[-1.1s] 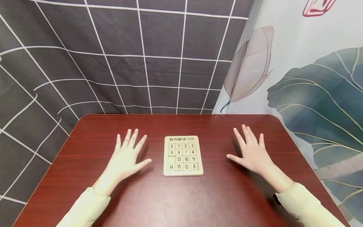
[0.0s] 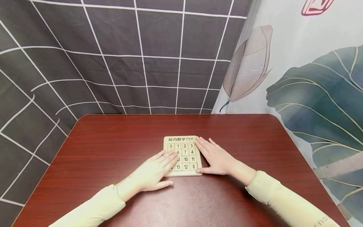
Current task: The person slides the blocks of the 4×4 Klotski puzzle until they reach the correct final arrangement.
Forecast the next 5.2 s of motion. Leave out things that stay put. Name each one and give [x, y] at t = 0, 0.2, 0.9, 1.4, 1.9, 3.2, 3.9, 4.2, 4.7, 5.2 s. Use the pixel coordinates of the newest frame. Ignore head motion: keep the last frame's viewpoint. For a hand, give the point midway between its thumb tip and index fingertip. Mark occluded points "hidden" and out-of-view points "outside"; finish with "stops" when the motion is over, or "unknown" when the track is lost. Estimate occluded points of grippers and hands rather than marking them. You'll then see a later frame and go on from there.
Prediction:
wooden tile number 11: [193, 159] [193, 159] [193, 159] [193, 159] [193, 159] [193, 159] [191, 158] [185, 159] stops
left hand: [178, 171] [178, 172] [171, 172] [179, 169] [184, 171] [180, 172] [189, 171] [184, 171] [187, 165] [191, 164]

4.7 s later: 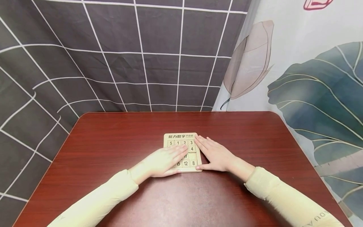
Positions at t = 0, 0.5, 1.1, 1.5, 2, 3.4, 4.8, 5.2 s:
wooden tile number 4: [192, 149] [192, 151] [193, 156] stops
left hand: [187, 162] [192, 162] [192, 166] [190, 152] [191, 154] [187, 151] [180, 150] [186, 150]

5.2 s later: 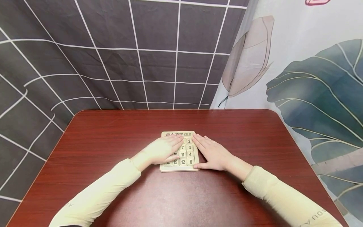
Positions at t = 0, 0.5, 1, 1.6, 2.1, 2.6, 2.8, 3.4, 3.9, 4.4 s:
left hand: [184, 149] [171, 147] [167, 149] [173, 150] [170, 153] [165, 159] [166, 157] [167, 154] [165, 166] [165, 165]

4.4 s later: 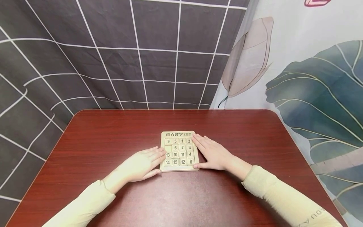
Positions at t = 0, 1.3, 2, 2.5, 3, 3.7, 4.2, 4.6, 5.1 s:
wooden tile number 14: [168, 162] [168, 162] [168, 155] stops
wooden tile number 12: [183, 162] [183, 162] [183, 162] [183, 162] [183, 162] [183, 162] [183, 162] [176, 162] hidden
left hand: [165, 165] [165, 174] [167, 166] [172, 172] [170, 173] [171, 173] [179, 173] [173, 173] [183, 173]

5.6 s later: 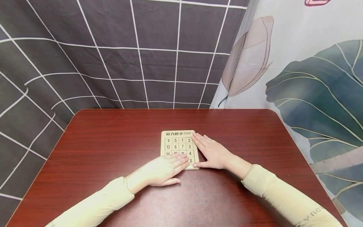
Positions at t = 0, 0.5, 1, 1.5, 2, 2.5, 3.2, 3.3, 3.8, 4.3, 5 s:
wooden tile number 4: [190, 153] [190, 153] [190, 153] [190, 154] [191, 161] stops
wooden tile number 3: [189, 146] [189, 146] [189, 146] [189, 146] [189, 146] [190, 148] [190, 154] stops
wooden tile number 8: [191, 161] [189, 161] [183, 161] stops
left hand: [187, 173] [186, 173] [181, 170] [188, 164] [188, 170] [188, 155] [188, 159] [188, 156] [189, 150] [186, 151] [184, 148]

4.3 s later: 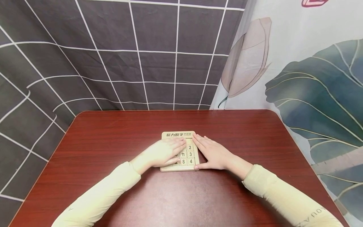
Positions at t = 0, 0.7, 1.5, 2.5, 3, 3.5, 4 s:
left hand: [186, 152] [184, 149] [176, 147] [180, 149] [167, 150] [172, 151] [170, 154]

